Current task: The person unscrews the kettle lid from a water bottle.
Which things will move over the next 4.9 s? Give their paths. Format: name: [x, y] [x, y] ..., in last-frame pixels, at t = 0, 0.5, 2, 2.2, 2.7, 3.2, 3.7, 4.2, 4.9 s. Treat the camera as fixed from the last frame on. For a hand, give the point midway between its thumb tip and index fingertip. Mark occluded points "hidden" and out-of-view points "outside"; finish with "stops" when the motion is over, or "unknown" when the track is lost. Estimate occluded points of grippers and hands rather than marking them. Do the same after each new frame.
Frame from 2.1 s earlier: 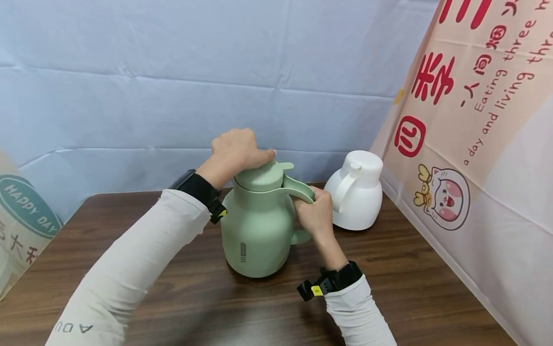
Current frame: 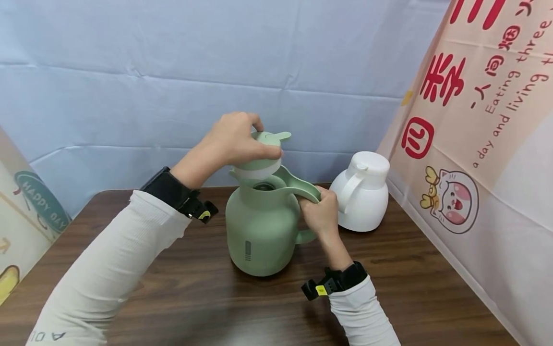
green and white kettle lid: [257, 159] [248, 157] [188, 189] [185, 198] [183, 216] [181, 232] [180, 245] [175, 256] [184, 257]
left hand: [277, 144] [263, 144] [205, 177] [203, 185] [202, 204] [201, 223] [202, 231] [199, 244] [199, 246]

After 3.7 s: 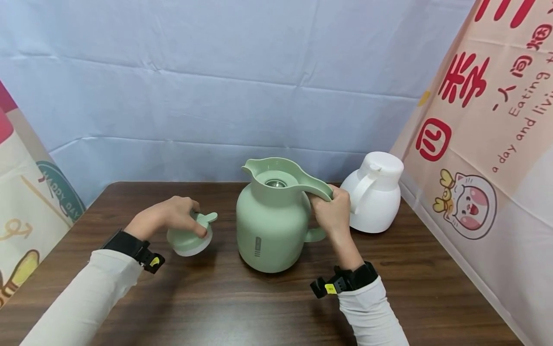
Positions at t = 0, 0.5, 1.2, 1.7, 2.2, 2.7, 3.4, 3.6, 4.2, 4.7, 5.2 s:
green and white kettle lid: [190, 235] [184, 246] [193, 248] [200, 242] [199, 232] [196, 227] [193, 236] [193, 239] [198, 251] [201, 256] [199, 258]
left hand: [211, 223] [209, 236] [209, 238] [210, 232] [200, 225] [191, 234] [190, 245] [192, 249] [198, 259] [204, 257] [205, 258]

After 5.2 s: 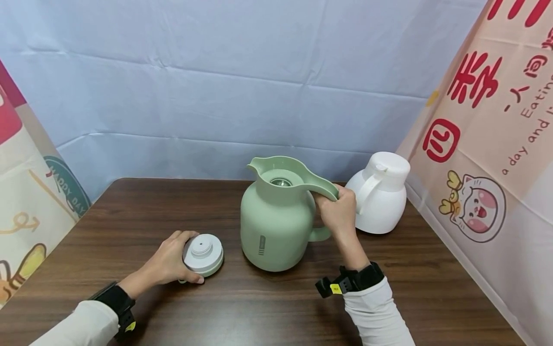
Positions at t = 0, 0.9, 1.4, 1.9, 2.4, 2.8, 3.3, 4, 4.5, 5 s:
green thermos kettle: [277, 216] [276, 212] [276, 206] [275, 197] [276, 190] [276, 186] [276, 182] [276, 178] stops
green and white kettle lid: [203, 256] [207, 248] [213, 238] [217, 229] [220, 222] [223, 214] [225, 208] [228, 202] stops
left hand: [209, 256] [211, 248] [215, 238] [220, 229] [223, 222] [226, 218] [228, 212] [232, 206] stops
right hand: [326, 199] [328, 194] [328, 187] [327, 181] [324, 175] [323, 172] [322, 169] [321, 164] stops

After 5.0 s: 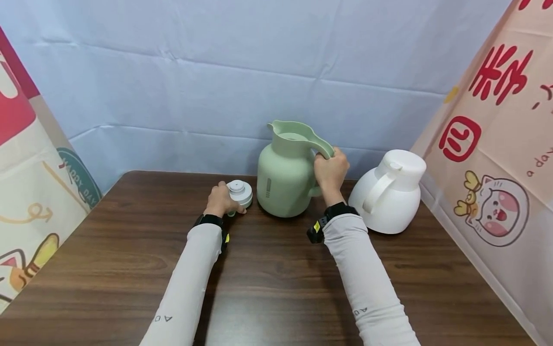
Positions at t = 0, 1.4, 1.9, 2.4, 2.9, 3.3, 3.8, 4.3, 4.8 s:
left hand: [242, 199] [237, 188] [244, 196] [249, 204] [255, 209] [264, 216] [281, 225] [291, 227] [298, 232]
right hand: [332, 160] [326, 159] [330, 180] [332, 190] [333, 197] [339, 203] [351, 202] [367, 200] [383, 196]

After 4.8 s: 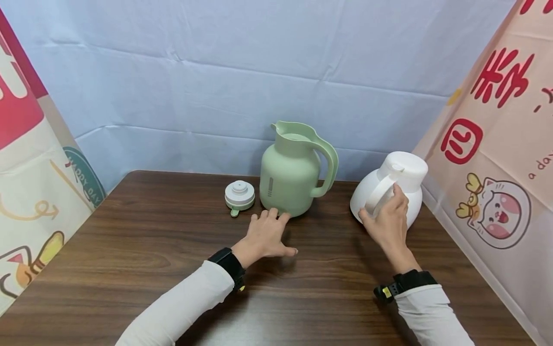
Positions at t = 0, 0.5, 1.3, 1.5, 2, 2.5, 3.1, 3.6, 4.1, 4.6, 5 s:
white thermos kettle: [390, 193] [389, 192] [389, 192] [389, 192] [388, 193] [385, 197] [378, 201] [373, 204] [367, 209] [362, 214] [357, 219]
left hand: [300, 232] [305, 234] [317, 237] [316, 237] [309, 239] [304, 239] [293, 242] [291, 249] [283, 252] [276, 256] [271, 258]
right hand: [385, 197] [383, 195] [384, 192] [387, 194] [388, 197] [390, 204] [387, 215] [385, 222] [383, 227] [380, 237] [379, 244]

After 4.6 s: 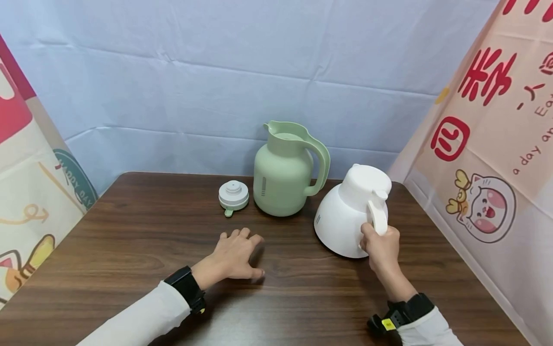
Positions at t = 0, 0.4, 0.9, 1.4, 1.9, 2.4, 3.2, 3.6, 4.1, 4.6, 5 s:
white thermos kettle: [353, 211] [348, 216] [340, 222] [331, 226] [329, 227] [319, 232] [298, 233] [282, 234] [277, 235] stops
left hand: [270, 255] [264, 257] [259, 259] [250, 258] [242, 257] [237, 257] [222, 255] [211, 255] [209, 255] [224, 236] [245, 218]
right hand: [372, 234] [370, 241] [366, 249] [360, 254] [357, 257] [351, 263] [333, 263] [319, 264] stops

